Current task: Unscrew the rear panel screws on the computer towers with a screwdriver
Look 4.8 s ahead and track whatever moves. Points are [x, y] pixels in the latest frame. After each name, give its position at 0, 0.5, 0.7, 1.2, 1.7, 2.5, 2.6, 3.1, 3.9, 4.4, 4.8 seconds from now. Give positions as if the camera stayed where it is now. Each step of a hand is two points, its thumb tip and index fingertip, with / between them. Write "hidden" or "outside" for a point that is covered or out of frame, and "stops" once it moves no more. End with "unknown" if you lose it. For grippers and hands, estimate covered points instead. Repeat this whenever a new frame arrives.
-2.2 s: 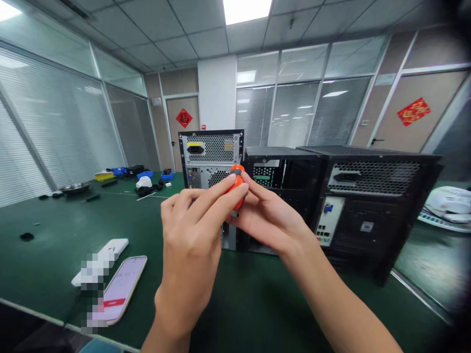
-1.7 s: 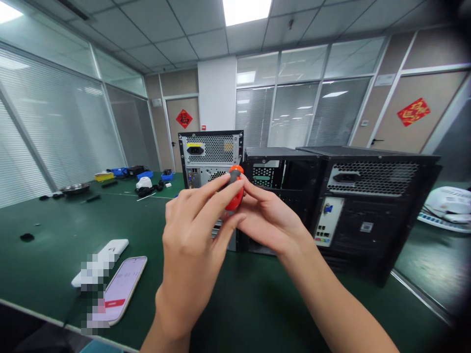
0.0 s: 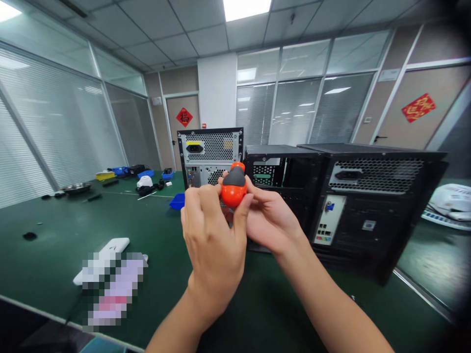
left hand: [246, 196]/[227, 197] [244, 198]/[226, 187] [240, 198]/[225, 186] [232, 201]/[227, 182] [220, 201]/[223, 177] [229, 204]/[241, 182] [231, 203]/[239, 182] [234, 203]/[237, 180] [229, 203]/[241, 175] [242, 200]/[228, 168] [252, 195]/[218, 183]
right hand: [234, 180]/[232, 179] [240, 178]/[228, 176] [241, 178]/[228, 175] [244, 179]/[235, 180] [246, 176]/[233, 183] [242, 167]/[235, 182] [242, 166]/[234, 180] [245, 165]/[234, 177] [239, 171]/[234, 175] [235, 174]/[229, 174] [235, 175]/[228, 171]

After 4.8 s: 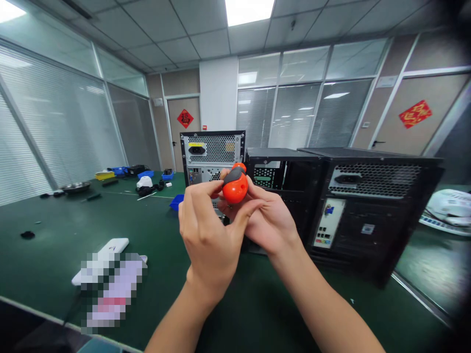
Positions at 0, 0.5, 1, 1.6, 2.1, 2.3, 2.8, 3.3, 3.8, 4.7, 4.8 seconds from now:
left hand: [256, 197]/[224, 184] [255, 196]/[230, 188] [251, 197]/[233, 190] [244, 197]/[235, 185] [239, 198]/[236, 181] [236, 198]/[239, 181] [238, 196]/[241, 180] [238, 199]/[249, 182] [236, 201]/[251, 184] [233, 206]/[259, 184] [237, 207]/[258, 181]
right hand: [239, 177]/[232, 173] [239, 182]/[230, 174] [240, 183]/[231, 173] [239, 184]/[232, 175] [240, 183]/[236, 178] [245, 180]/[232, 178] [247, 179]/[234, 179] [249, 172]/[237, 173] [243, 167]/[237, 174] [242, 173]/[241, 177] [241, 172]/[240, 176]

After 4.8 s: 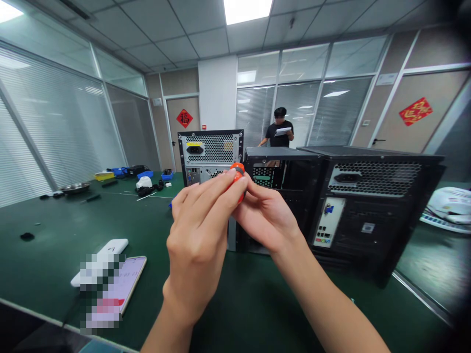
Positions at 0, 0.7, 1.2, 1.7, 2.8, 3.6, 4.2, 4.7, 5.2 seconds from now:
orange and black screwdriver: [238, 176] [238, 184] [238, 183] [236, 182] [241, 184] [271, 190] [306, 275] [315, 306] [289, 246]
left hand: [233, 208]/[253, 181] [251, 198]/[232, 191] [245, 200]/[233, 186] [242, 200]/[233, 178] [253, 203]/[237, 183] [275, 221]/[266, 203] [239, 195]/[239, 193] [238, 198]/[239, 197] [260, 215]/[260, 215]
right hand: [238, 172]/[237, 176] [240, 170]/[231, 175] [242, 170]/[231, 176] [237, 176]/[229, 174] [242, 173]/[231, 177] [278, 199]/[263, 187] [307, 306]/[304, 288] [329, 336]/[314, 316] [284, 268]/[286, 259]

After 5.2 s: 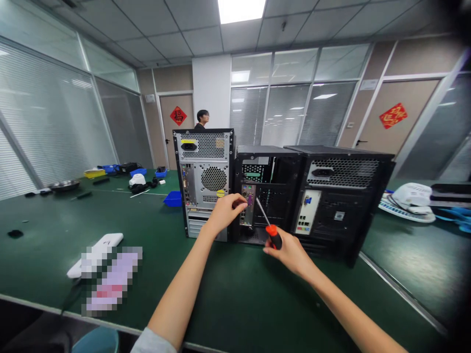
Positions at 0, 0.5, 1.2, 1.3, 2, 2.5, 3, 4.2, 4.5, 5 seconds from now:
orange and black screwdriver: [272, 231] [267, 198] [269, 210] [270, 213] [263, 228] [257, 235] [256, 236] [261, 236] [258, 238] [247, 252]
left hand: [247, 205]/[248, 205] [250, 213]/[251, 206] [236, 210]/[229, 206] [232, 211]/[226, 206] [215, 211]/[212, 211] [215, 213]/[212, 213] [215, 214]/[212, 214] [221, 222]/[222, 220] [219, 218]/[218, 220] [218, 212]/[218, 212]
right hand: [268, 250]/[269, 243] [246, 205]/[258, 204] [256, 220]/[263, 219] [261, 223]/[266, 218] [269, 236]/[262, 224] [264, 244]/[260, 232] [263, 245]/[259, 233] [270, 241]/[265, 231] [265, 243]/[262, 237] [248, 261]/[247, 257]

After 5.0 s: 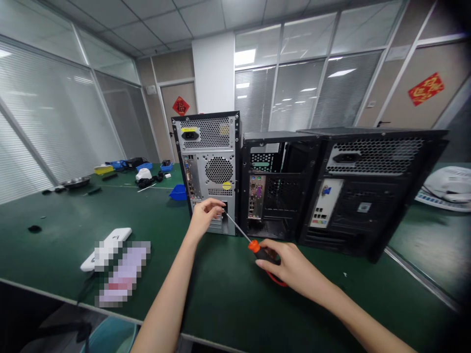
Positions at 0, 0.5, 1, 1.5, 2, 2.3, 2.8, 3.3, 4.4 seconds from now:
orange and black screwdriver: [257, 249] [253, 259] [240, 269] [239, 269] [239, 269] [239, 269] [240, 266] [240, 267] [238, 263]
left hand: [224, 206]/[223, 206] [231, 225]/[235, 233] [241, 239]/[243, 246] [242, 240]/[244, 249] [242, 239]/[245, 249] [242, 248]/[244, 255] [241, 257]/[243, 254] [242, 254]/[242, 256] [240, 248]/[245, 253]
right hand: [258, 260]/[257, 254] [248, 265]/[252, 263] [236, 269]/[237, 272] [237, 270]/[235, 274] [237, 268]/[235, 273] [239, 270]/[236, 273] [240, 266]/[239, 271] [253, 280]/[238, 267] [240, 295]/[232, 297]

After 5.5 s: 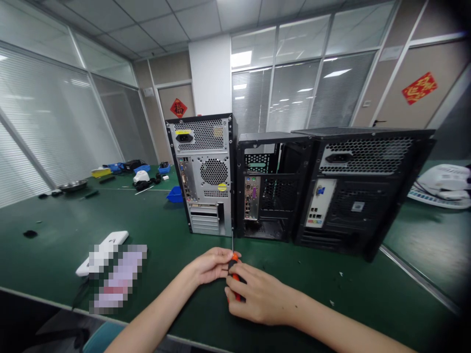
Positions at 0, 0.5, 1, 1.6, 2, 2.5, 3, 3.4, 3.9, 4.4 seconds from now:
left hand: [235, 256]/[240, 256] [236, 255]/[240, 257] [235, 251]/[238, 253] [235, 252]/[238, 255] [234, 251]/[238, 256] [234, 249]/[238, 255] [234, 246]/[238, 255] [233, 244]/[241, 257] [234, 250]/[242, 257] [235, 252]/[243, 259]
right hand: [233, 297]/[232, 300] [232, 298]/[236, 304] [235, 302]/[224, 295] [232, 297]/[226, 296] [229, 297]/[228, 295] [231, 295]/[225, 293] [232, 292]/[229, 292] [232, 290]/[233, 293] [233, 288]/[237, 291] [233, 288]/[238, 293]

